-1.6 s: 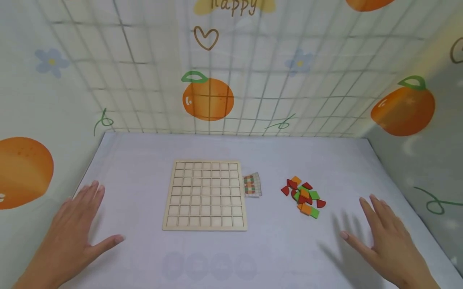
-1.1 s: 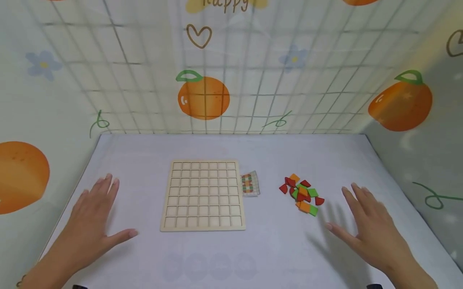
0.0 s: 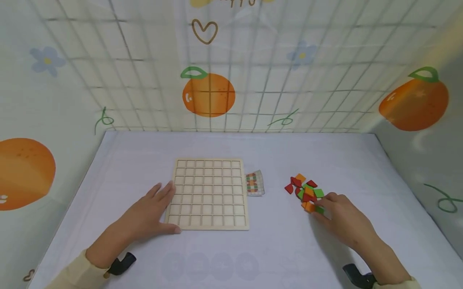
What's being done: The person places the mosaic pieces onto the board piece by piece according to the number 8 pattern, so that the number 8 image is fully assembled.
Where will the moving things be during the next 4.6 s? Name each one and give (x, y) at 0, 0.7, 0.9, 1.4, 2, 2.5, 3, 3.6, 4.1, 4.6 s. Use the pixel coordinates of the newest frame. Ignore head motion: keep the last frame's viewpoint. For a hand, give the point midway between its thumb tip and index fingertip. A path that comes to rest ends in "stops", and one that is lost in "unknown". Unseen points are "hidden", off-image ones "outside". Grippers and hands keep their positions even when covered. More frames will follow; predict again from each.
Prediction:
orange square tile: (310, 207) (312, 203) (289, 194) (241, 164) (211, 163) stops
right hand: (325, 211) (319, 205) (304, 193) (259, 163) (230, 160) (233, 161) (258, 172) (267, 182) (276, 176) (315, 178)

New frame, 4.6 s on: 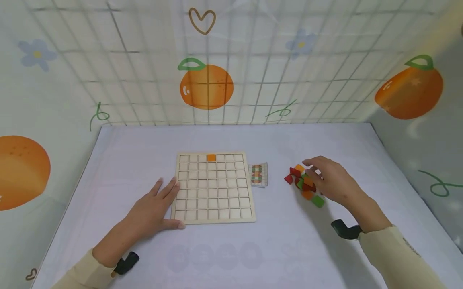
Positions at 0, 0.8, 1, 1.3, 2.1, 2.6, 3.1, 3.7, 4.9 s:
red quarter-circle tile: (309, 188) (309, 190) (308, 191) (308, 192) (304, 191) (271, 167) (227, 153) (220, 158) (219, 157)
right hand: (314, 168) (314, 180) (315, 183) (317, 191) (317, 192) (286, 166) (242, 151) (235, 155) (307, 183)

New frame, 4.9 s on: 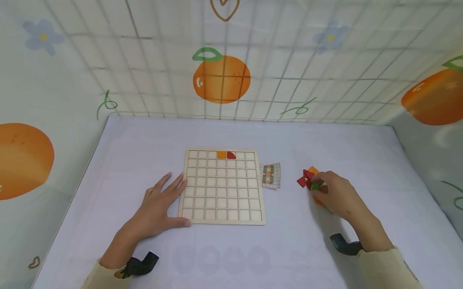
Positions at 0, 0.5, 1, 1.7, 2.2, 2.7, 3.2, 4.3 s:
green square tile: (315, 186) (313, 185) (286, 170) (230, 162) stops
right hand: (322, 187) (323, 185) (301, 168) (245, 159) (254, 158) (312, 171) (316, 184) (318, 184)

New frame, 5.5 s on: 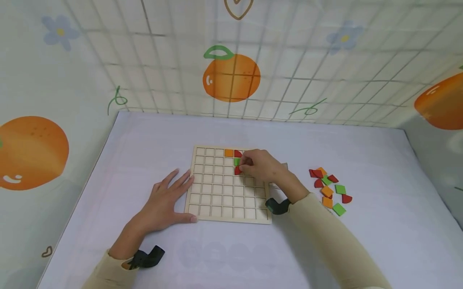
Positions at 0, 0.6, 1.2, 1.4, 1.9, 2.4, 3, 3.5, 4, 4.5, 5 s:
orange square tile: (327, 192) (327, 192) (328, 190) (329, 190) (330, 189) (323, 185) (233, 166) (227, 170) stops
right hand: (256, 166) (255, 168) (305, 170) (327, 176) (335, 187) (331, 183) (248, 169) (242, 168) (244, 170) (260, 174) (321, 181)

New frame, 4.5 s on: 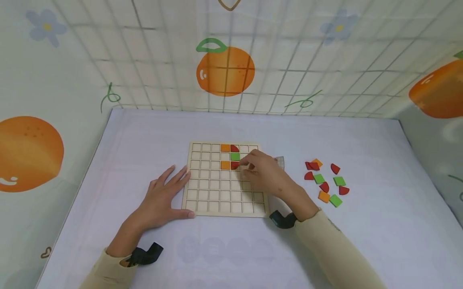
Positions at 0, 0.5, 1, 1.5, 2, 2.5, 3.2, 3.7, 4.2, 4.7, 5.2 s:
red quarter-circle tile: (309, 176) (309, 176) (308, 176) (310, 176) (309, 176) (308, 175) (230, 159) (215, 164) stops
right hand: (256, 168) (317, 174) (319, 176) (320, 176) (319, 175) (320, 173) (247, 157) (230, 161) (231, 163) (290, 146) (325, 155)

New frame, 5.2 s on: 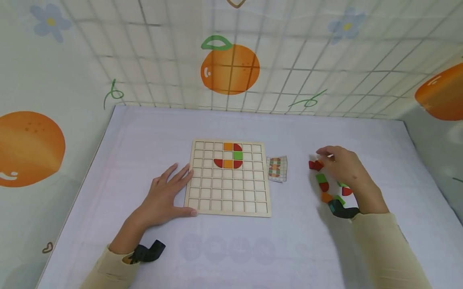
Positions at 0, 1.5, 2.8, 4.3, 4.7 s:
green square tile: (321, 178) (318, 183) (217, 153) stops
right hand: (328, 155) (330, 182) (233, 151) (324, 166) (322, 158)

